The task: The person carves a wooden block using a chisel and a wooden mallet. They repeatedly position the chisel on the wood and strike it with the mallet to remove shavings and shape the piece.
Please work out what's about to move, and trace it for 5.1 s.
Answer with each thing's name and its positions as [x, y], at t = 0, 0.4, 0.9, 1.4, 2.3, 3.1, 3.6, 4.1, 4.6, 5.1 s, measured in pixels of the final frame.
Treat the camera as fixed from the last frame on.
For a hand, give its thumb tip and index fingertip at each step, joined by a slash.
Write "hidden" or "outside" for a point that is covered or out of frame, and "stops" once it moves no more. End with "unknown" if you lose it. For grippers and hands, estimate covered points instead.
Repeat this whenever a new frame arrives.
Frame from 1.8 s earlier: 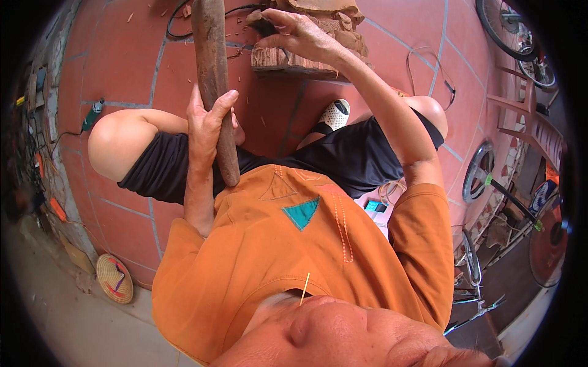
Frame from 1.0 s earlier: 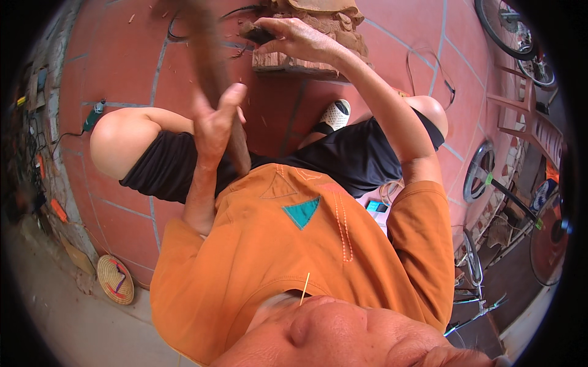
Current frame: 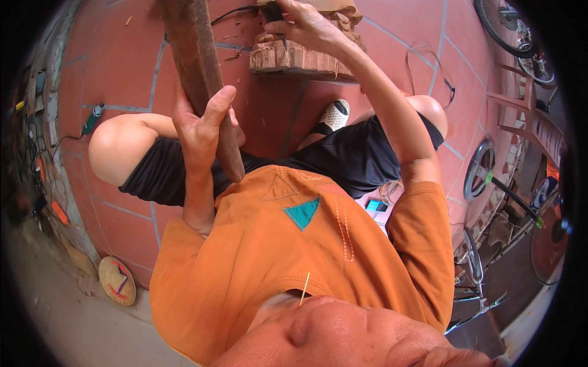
long wooden mallet: [200, 66] [221, 66] [220, 69] [212, 67] [221, 65] [209, 65] [224, 66] [212, 66] [261, 28] [278, 21]
dark-handled chisel: [275, 17] [259, 29] [268, 25] [278, 15] [262, 27] [309, 1] [303, 16] [305, 23] [300, 36] [308, 39]
left hand: [229, 86]/[211, 71] [240, 82]/[230, 77] [241, 85]/[232, 79] [235, 83]/[225, 74] [237, 85]/[228, 73] [233, 81]/[224, 79] [245, 86]/[235, 81] [241, 80]/[227, 55] [270, 48]/[267, 9] [274, 41]/[269, 13]
right hand: [270, 28]/[259, 7] [257, 44]/[250, 18] [266, 37]/[259, 15] [276, 23]/[263, 7] [263, 41]/[255, 16] [300, 12]/outside [296, 29]/[289, 4] [292, 35]/[292, 21] [290, 33]/[291, 22] [299, 33]/[303, 22]

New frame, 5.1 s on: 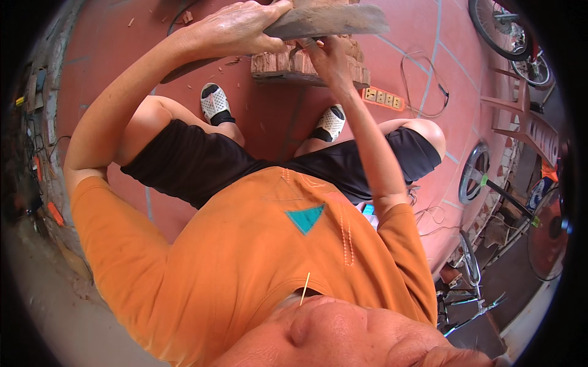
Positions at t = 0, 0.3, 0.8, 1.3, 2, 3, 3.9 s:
long wooden mallet: [280, 26] [293, 31] [269, 4] [264, 6] [263, 5] [287, 36] [280, 13]
dark-handled chisel: [307, 44] [320, 50] [325, 47] [322, 47] [328, 47] [321, 53] [321, 50]
left hand: [277, 45]/[272, 18] [286, 43]/[289, 21] [281, 23]/[275, 2] [273, 27]/[268, 4] [274, 24]/outside [283, 46]/[295, 15] [290, 37]/[280, 5]
right hand: [299, 38]/[303, 28] [331, 42]/[328, 39] [328, 42]/[327, 38] [329, 39]/[326, 35] [333, 40]/[330, 36] [307, 46]/[315, 41] [322, 43]/[323, 39]

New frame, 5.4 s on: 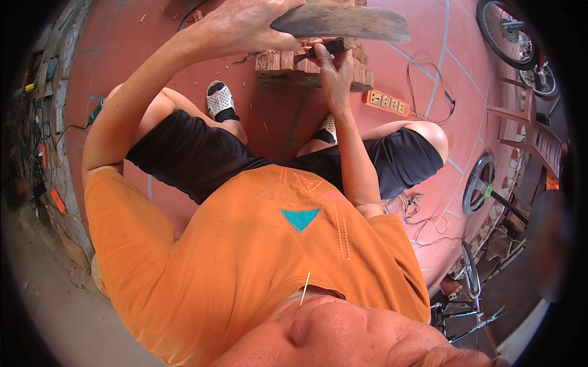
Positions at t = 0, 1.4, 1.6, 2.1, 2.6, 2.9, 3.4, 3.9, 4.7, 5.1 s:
long wooden mallet: [287, 22] [279, 15] [282, 19] [294, 36] [290, 46] [283, 24] [282, 22] [286, 43] [285, 17] [280, 22]
dark-handled chisel: [322, 50] [327, 52] [324, 53] [324, 54] [318, 63] [325, 53] [324, 53] [319, 60] [326, 54] [325, 50]
left hand: [295, 44]/[290, 10] [288, 39]/[278, 9] [289, 42]/[283, 10] [294, 49]/[306, 14] [287, 55]/[301, 24] [288, 44]/[278, 15] [289, 42]/[280, 11] [281, 52]/[293, 22] [290, 38]/[279, 8] [286, 41]/[277, 12]
right hand: [317, 45]/[322, 41] [321, 48]/[327, 42] [318, 50]/[325, 44] [308, 51]/[318, 45] [309, 51]/[321, 42] [328, 47]/[330, 43] [322, 47]/[328, 43] [307, 49]/[318, 43] [328, 47]/[331, 44] [321, 46]/[328, 41]

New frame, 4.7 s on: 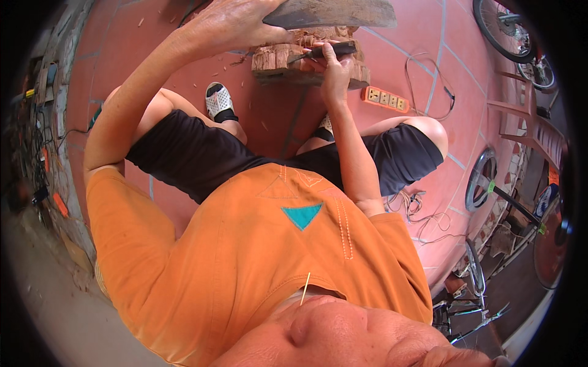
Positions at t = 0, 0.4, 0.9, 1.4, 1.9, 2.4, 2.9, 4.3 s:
long wooden mallet: [277, 16] [273, 20] [287, 22] [292, 15] [274, 11] [287, 24] [292, 29] [291, 38]
left hand: [283, 36]/[272, 7] [279, 39]/[270, 10] [296, 44]/[287, 10] [320, 39]/[306, 3] [282, 34]/[269, 5] [295, 49]/[291, 8] [296, 52]/[300, 14] [298, 59]/[301, 21]
right hand: [323, 44]/[326, 42] [316, 43]/[323, 38] [302, 43]/[313, 37] [298, 42]/[311, 37] [314, 40]/[319, 36] [307, 45]/[315, 39] [305, 46]/[315, 39] [309, 53]/[316, 44]

